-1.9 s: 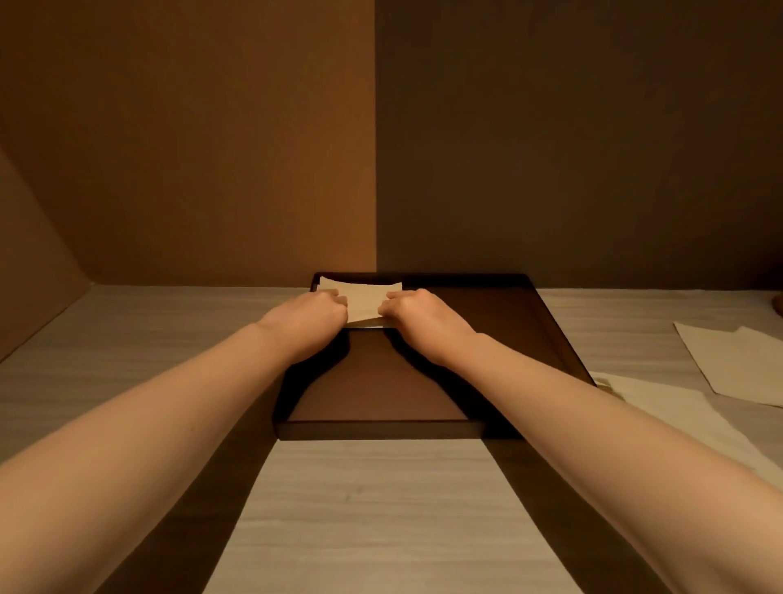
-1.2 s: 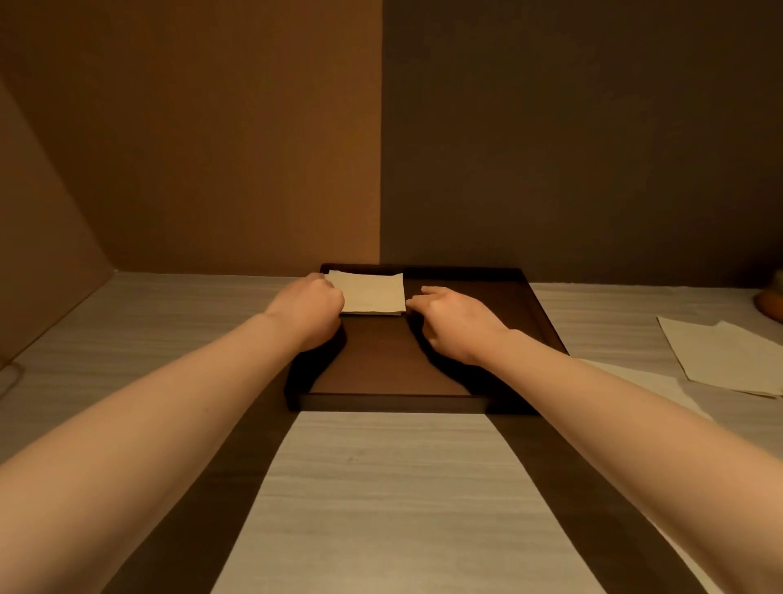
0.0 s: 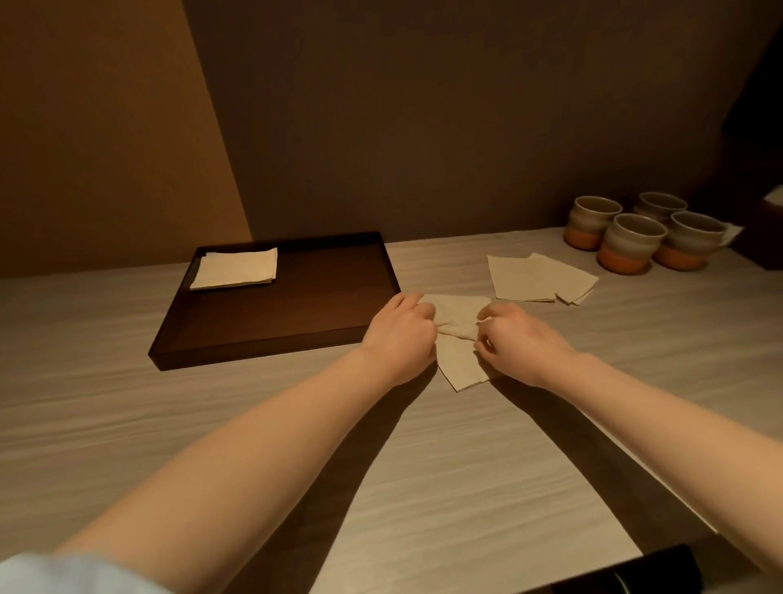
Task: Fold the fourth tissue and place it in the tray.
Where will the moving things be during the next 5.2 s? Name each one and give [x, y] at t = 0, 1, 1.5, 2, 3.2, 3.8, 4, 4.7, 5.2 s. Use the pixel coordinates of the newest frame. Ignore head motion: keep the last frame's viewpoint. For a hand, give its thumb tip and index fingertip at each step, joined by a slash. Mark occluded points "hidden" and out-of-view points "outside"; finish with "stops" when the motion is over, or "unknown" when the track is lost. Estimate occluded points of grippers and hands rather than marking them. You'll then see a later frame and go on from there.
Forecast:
beige paper tissue: [455, 316] [362, 339] [251, 540] [268, 519] [263, 525] [276, 554] [267, 589] [244, 588] [249, 530]
left hand: [434, 334]/[431, 330] [300, 359]/[312, 348] outside/[219, 582] [228, 510]/[231, 466] [132, 469]/[141, 444] outside/[254, 572] outside/[239, 590] outside [179, 553]/[167, 590]
right hand: [475, 341]/[484, 346] [409, 346]/[398, 331] [338, 529]/[316, 511] [295, 483]/[309, 448] [301, 463]/[305, 470] [373, 558]/[330, 521] outside/[328, 552] outside/[308, 576] [310, 498]/[335, 543]

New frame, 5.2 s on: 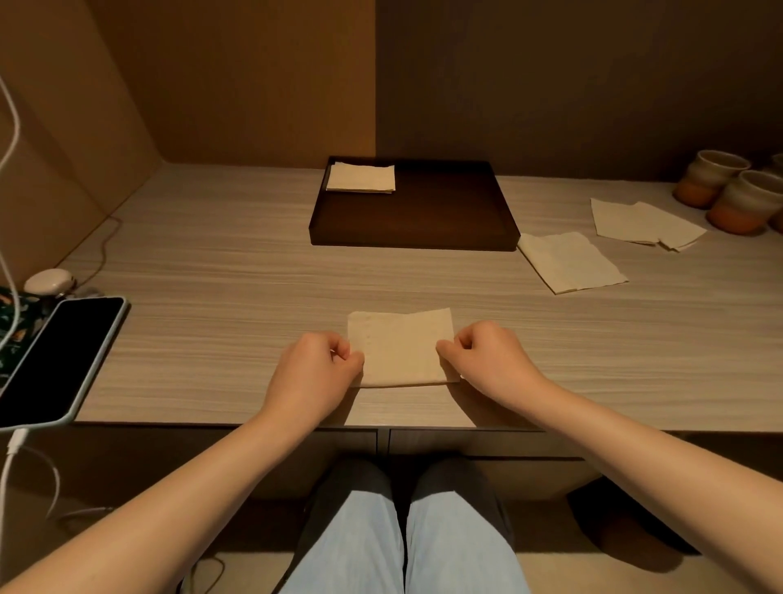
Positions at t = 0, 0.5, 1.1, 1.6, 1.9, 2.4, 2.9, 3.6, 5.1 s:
beige paper tissue: [401, 349] [399, 350] [404, 350] [398, 346] [399, 353] [403, 374] [400, 384] [384, 170] [363, 174]
left hand: [353, 353]/[349, 371] [352, 349]/[347, 364] [359, 389]/[387, 355] [397, 420]/[385, 375] [382, 441]/[368, 371] [356, 442]/[359, 403] [364, 422]/[378, 408] [349, 183]/[365, 170] [340, 187]/[334, 196]
right hand: [443, 340]/[462, 370] [441, 330]/[454, 357] [440, 333]/[453, 354] [397, 417]/[393, 363] [432, 436]/[421, 367] [432, 435]/[420, 371] [439, 417]/[432, 414] [415, 172]/[397, 162] [390, 194]/[380, 192]

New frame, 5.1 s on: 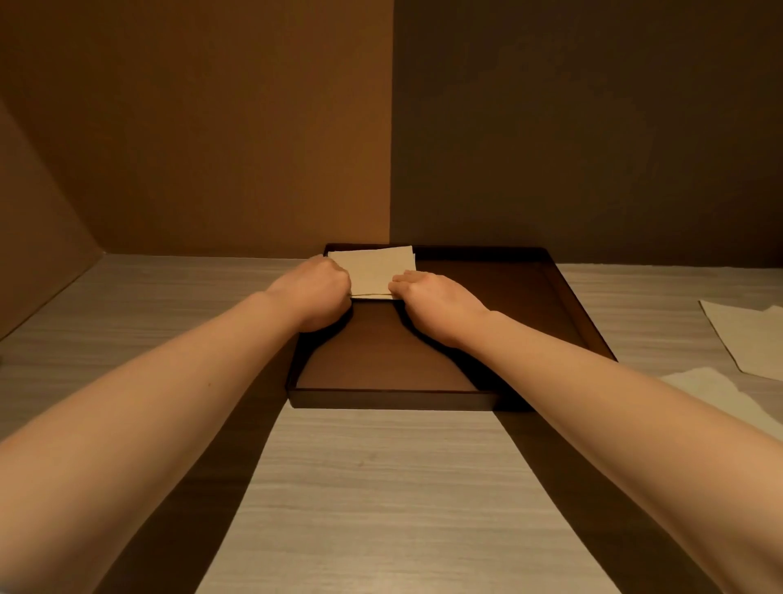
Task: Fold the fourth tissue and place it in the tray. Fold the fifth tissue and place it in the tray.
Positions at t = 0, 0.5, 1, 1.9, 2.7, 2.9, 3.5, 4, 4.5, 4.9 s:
beige paper tissue: [722, 397] [722, 397] [722, 397] [704, 426] [752, 383] [776, 328] [539, 589] outside outside outside
left hand: [341, 290]/[332, 301] [363, 296]/[367, 283] [592, 406]/[603, 382] [725, 490]/[698, 473] [764, 406]/[742, 423] outside outside outside outside outside
right hand: [412, 300]/[397, 296] [444, 307]/[430, 282] [692, 415]/[662, 374] [742, 489]/[748, 473] outside outside outside outside outside outside

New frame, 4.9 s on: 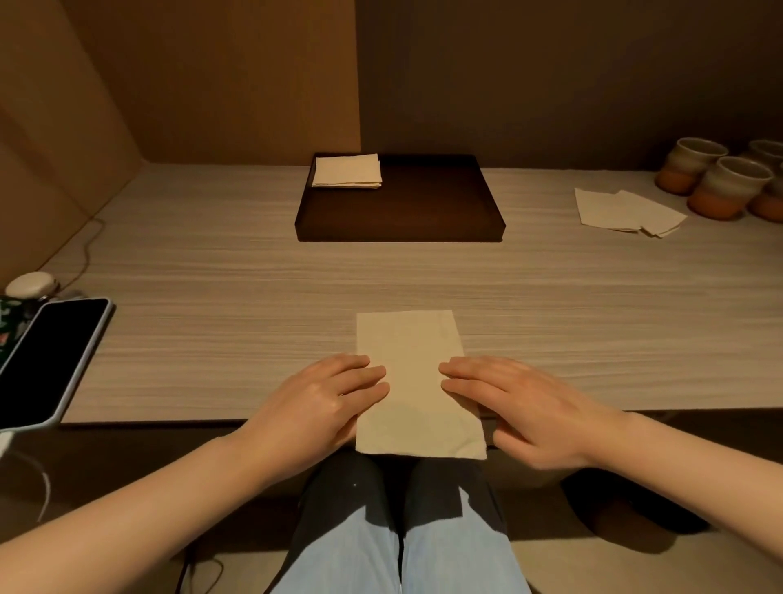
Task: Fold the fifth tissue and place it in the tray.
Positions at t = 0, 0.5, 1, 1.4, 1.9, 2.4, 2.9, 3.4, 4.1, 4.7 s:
beige paper tissue: [414, 383] [410, 373] [411, 343] [407, 347] [410, 350] [414, 352] [411, 351] [410, 349] [407, 356] [410, 380]
left hand: [353, 425]/[384, 392] [359, 399]/[368, 386] [359, 351]/[356, 368] [357, 346]/[358, 366] [362, 346]/[360, 365] [367, 353]/[357, 362] [372, 409]/[389, 375] [396, 426]/[400, 374] [392, 424]/[386, 357] [382, 439]/[402, 413]
right hand: [493, 427]/[444, 380] [468, 396]/[447, 374] [450, 339]/[477, 360] [452, 340]/[466, 362] [460, 349]/[462, 355] [450, 356]/[459, 319] [442, 359]/[437, 328] [428, 426]/[425, 371] [436, 413]/[430, 357] [450, 416]/[425, 401]

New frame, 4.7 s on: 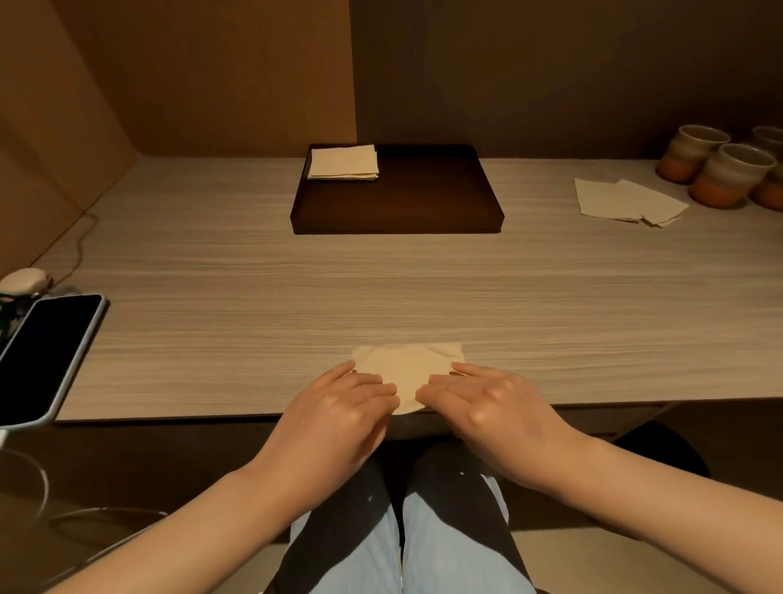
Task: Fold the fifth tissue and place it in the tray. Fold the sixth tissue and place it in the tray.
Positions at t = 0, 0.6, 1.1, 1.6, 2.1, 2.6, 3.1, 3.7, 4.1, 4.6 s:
beige paper tissue: [407, 374] [386, 222] [357, 135] [351, 151] [349, 121] [344, 161] stops
left hand: [380, 433]/[400, 407] [349, 234]/[382, 210] [325, 134]/[338, 117] [324, 152]/[334, 136] [318, 128]/[330, 113] [325, 175]/[328, 180] [330, 166]/[314, 185] [403, 155]/[403, 156] [515, 186]/[514, 189] [589, 216]/[602, 191]
right hand: [449, 409]/[423, 395] [426, 231]/[403, 209] [387, 129]/[369, 115] [377, 145]/[363, 133] [375, 126]/[361, 113] [375, 175]/[362, 159] [385, 185]/[375, 175] [447, 159]/[438, 134] [565, 197]/[558, 182] [616, 213]/[617, 203]

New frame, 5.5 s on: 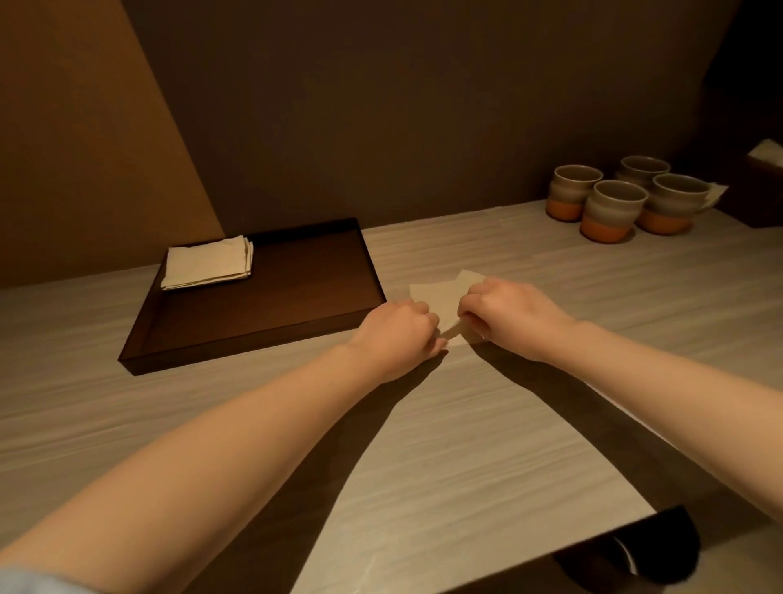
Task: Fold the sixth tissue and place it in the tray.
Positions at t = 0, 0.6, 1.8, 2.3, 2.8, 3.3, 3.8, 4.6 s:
beige paper tissue: [440, 304] [369, 275] [296, 486] [292, 508] [294, 558] [276, 536] [278, 491] [275, 493]
folded beige paper tissue: [475, 282] [480, 327] stops
left hand: [449, 332]/[433, 328] [330, 270]/[332, 249] [203, 572]/[214, 484] outside/[237, 563] outside outside [177, 562]/[167, 561] outside/[243, 586]
right hand: [469, 314]/[461, 317] [395, 241]/[390, 231] [331, 455]/[323, 438] [332, 571]/[314, 559] outside outside/[285, 587] [294, 515]/[323, 540] [295, 512]/[316, 539]

